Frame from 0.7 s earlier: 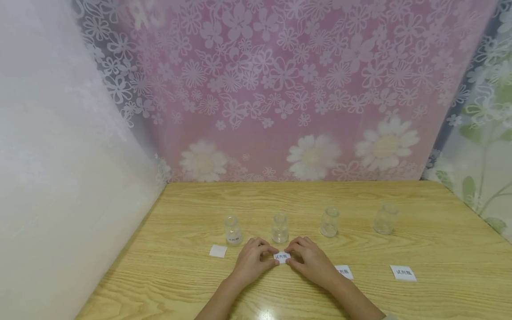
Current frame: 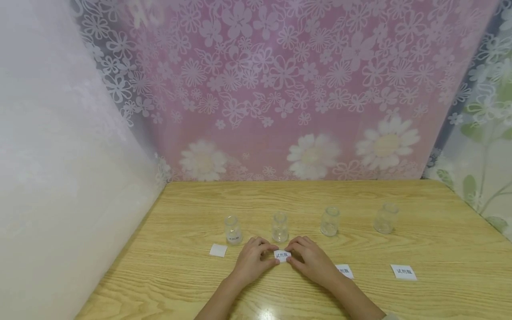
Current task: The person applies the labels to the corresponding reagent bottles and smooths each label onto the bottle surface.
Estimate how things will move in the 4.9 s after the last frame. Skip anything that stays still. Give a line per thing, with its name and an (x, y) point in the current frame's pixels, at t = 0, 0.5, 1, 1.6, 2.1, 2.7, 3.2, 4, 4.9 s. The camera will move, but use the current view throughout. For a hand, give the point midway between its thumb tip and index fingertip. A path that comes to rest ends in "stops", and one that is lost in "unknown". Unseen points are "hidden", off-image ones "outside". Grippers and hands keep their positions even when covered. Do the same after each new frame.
white printed label: (282, 255) (281, 252) (284, 248) (283, 249) (282, 251) (286, 256) (278, 249) (287, 242) (288, 238)
white label backing paper: hidden hidden hidden hidden hidden (284, 255) (271, 246) (271, 249) (274, 259)
left hand: (284, 255) (283, 250) (280, 245) (281, 249) (286, 252) (287, 253) (273, 240) (268, 240) (272, 248)
right hand: (291, 255) (291, 247) (293, 241) (294, 245) (287, 252) (294, 255) (288, 248) (300, 244) (300, 239)

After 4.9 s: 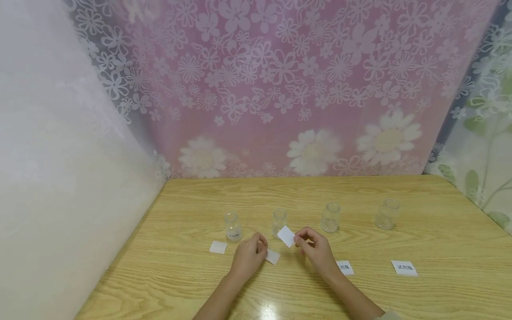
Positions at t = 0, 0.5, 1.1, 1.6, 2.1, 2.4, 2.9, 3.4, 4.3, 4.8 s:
left hand: (271, 246) (272, 248) (279, 242) (291, 247) (290, 245) (287, 243) (283, 239) (281, 235) stops

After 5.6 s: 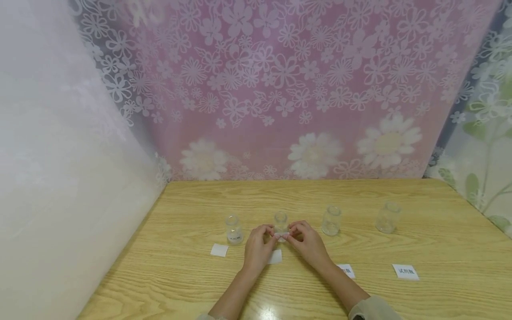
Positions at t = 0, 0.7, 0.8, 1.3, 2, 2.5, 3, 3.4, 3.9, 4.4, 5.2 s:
right hand: (292, 237) (293, 238) (292, 236) (294, 232) (288, 228) (291, 227) (292, 226) (293, 228) (291, 231) (288, 232) (291, 228)

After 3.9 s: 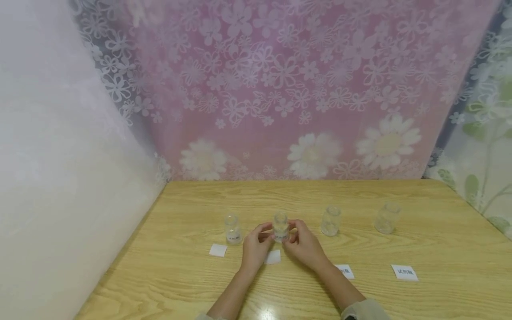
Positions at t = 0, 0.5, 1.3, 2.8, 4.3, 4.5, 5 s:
left hand: (279, 229) (280, 228) (278, 228) (278, 229) (300, 218) (321, 219) (333, 217)
right hand: (290, 231) (287, 232) (290, 228) (292, 229) (344, 206) (351, 210) (343, 218)

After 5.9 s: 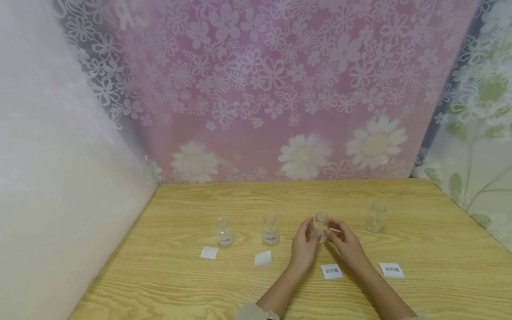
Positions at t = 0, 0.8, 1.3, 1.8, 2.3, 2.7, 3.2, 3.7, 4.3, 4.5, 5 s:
white printed label: (331, 271) (331, 271) (329, 267) (324, 256) (325, 257) (326, 257) (325, 256) (325, 256) (326, 247) stops
left hand: (322, 223) (332, 269) (329, 266) (324, 255) (325, 255) (326, 255) (327, 256) (326, 254) (324, 245) stops
right hand: (332, 224) (337, 267) (335, 266) (331, 256) (333, 257) (333, 257) (333, 256) (333, 254) (335, 242) stops

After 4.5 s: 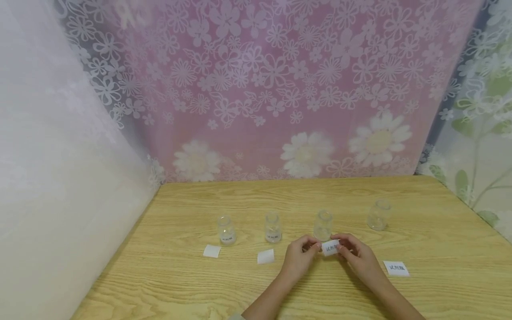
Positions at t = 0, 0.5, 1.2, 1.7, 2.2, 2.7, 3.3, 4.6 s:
white printed label: (330, 247) (331, 248) (327, 248) (328, 249) (327, 248) (336, 239) (341, 236) (334, 247)
white label backing paper: hidden hidden hidden (325, 249) (319, 247) (315, 240) (327, 259) (330, 265)
left hand: (326, 244) (328, 245) (330, 246) (330, 247) (320, 240) (312, 239) (322, 252) (336, 248)
right hand: (339, 240) (339, 239) (333, 248) (333, 249) (336, 246) (348, 239) (353, 236) (341, 242)

